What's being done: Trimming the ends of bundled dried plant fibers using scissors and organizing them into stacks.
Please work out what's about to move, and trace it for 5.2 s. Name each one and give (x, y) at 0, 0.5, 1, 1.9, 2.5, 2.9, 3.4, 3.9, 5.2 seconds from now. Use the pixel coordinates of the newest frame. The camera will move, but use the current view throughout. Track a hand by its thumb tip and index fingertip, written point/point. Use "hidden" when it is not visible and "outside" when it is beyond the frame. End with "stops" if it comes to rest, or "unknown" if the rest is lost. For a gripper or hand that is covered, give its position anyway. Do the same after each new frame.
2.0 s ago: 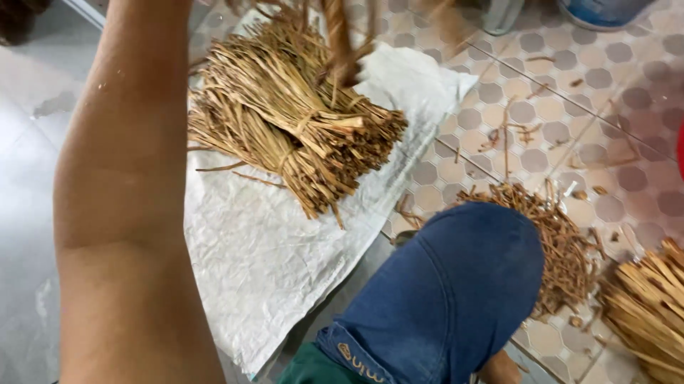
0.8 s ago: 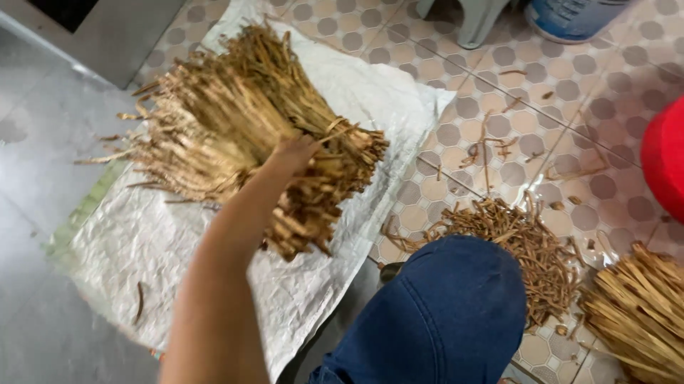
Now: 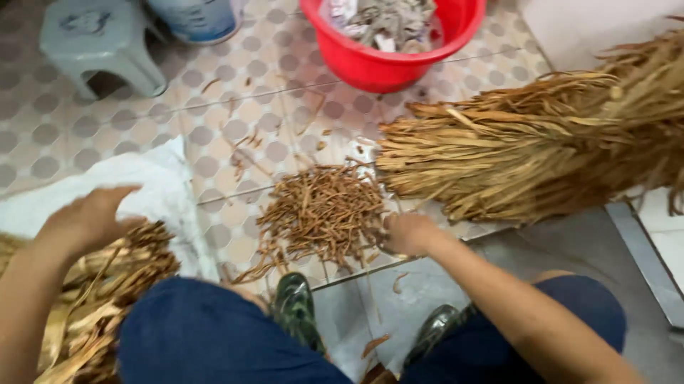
long bundle of dried fibers: (556, 117) (556, 117) (549, 92) (301, 57) (265, 57) (300, 73) (309, 69) (316, 77) hidden
metal scissors: (379, 229) (576, 74) (659, 65) (419, 163) (406, 187) (306, 153) (320, 138) (313, 144) (379, 226)
left hand: (145, 228)/(138, 196) (436, 161)/(443, 146) (494, 145)/(481, 102) outside outside (306, 24)/(322, 38) (313, 25)/(331, 41) (331, 23)/(343, 37) unknown
right hand: (385, 247)/(393, 238) (514, 135)/(523, 106) (618, 110)/(615, 112) (415, 167)/(415, 159) (409, 189)/(416, 178) (383, 163)/(364, 149) (396, 148)/(371, 147) (383, 157)/(368, 146) (392, 242)/(402, 234)

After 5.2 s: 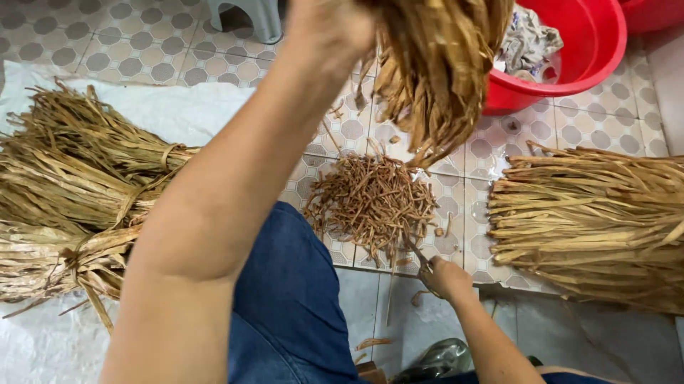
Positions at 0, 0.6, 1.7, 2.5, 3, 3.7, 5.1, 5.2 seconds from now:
long bundle of dried fibers: hidden (276, 246) (298, 259) (306, 265) (305, 264) (318, 264) (334, 275) (335, 276)
metal scissors: (422, 261) (409, 276) (377, 211) stops
single dried fiber strand: hidden hidden (299, 200) (312, 187) (320, 191) (351, 196) (363, 213) (354, 202)
right hand: (420, 270)/(433, 264) (408, 306)/(422, 298) (385, 226)/(382, 231) unknown

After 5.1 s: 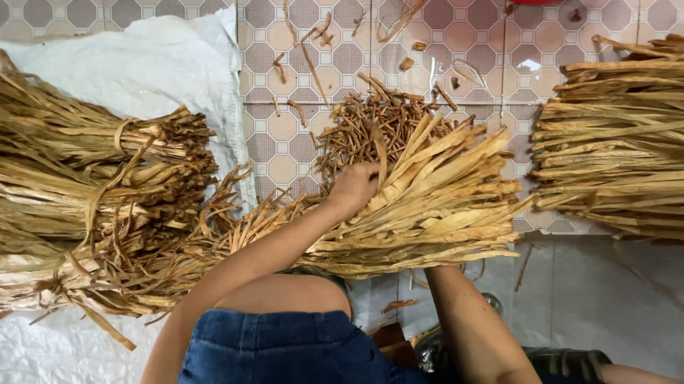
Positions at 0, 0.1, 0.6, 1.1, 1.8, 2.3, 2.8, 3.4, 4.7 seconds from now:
long bundle of dried fibers: (347, 224) (348, 225) (327, 209) (318, 214) (313, 206) (307, 200) (304, 198) (306, 206) (302, 206)
single dried fiber strand: (381, 151) (367, 138) (417, 145) (406, 157) (395, 158) (386, 165) (385, 165) (384, 170) (387, 177)
left hand: (385, 177)/(390, 172) (380, 160)/(382, 153) (385, 122)/(377, 123) (407, 149)/(402, 145) (395, 151)/(395, 149) (394, 187)/(373, 150) (380, 173)/(378, 168) (384, 176)/(381, 171) (387, 172)/(375, 167)
right hand: (405, 223)/(401, 218) (406, 226)/(403, 220) (417, 243)/(416, 247) (421, 193)/(404, 177) (392, 171)/(385, 145) (393, 158)/(390, 158) (393, 164)/(391, 166) (403, 162)/(405, 157) (398, 178)/(401, 177)

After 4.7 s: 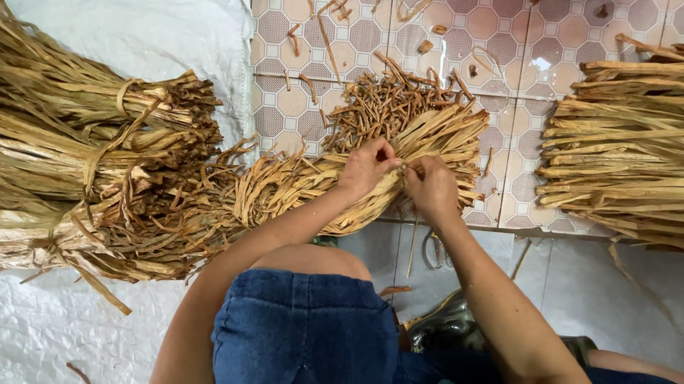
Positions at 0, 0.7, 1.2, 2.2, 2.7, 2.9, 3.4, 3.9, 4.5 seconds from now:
long bundle of dried fibers: (315, 192) (319, 187) (324, 189) (165, 16) outside outside outside outside (325, 128)
metal scissors: (434, 245) (434, 245) (434, 245) (444, 227) (465, 132) (470, 121) (493, 226) outside (506, 255)
pile of fiber trimmings: (383, 112) (383, 112) (383, 112) (383, 112) (471, 93) (488, 80) (526, 71) stops
left hand: (401, 163)/(389, 158) (396, 177)/(393, 172) (396, 170)/(389, 159) outside outside (64, 14)/outside outside unknown
right hand: (412, 170)/(415, 169) (406, 170)/(406, 173) (479, 205)/(481, 210) (401, 223)/(405, 203) (428, 138)/(436, 127) (438, 140)/(444, 128) (393, 188)/(394, 168) (457, 121)/(433, 104) (434, 206)/(437, 198)

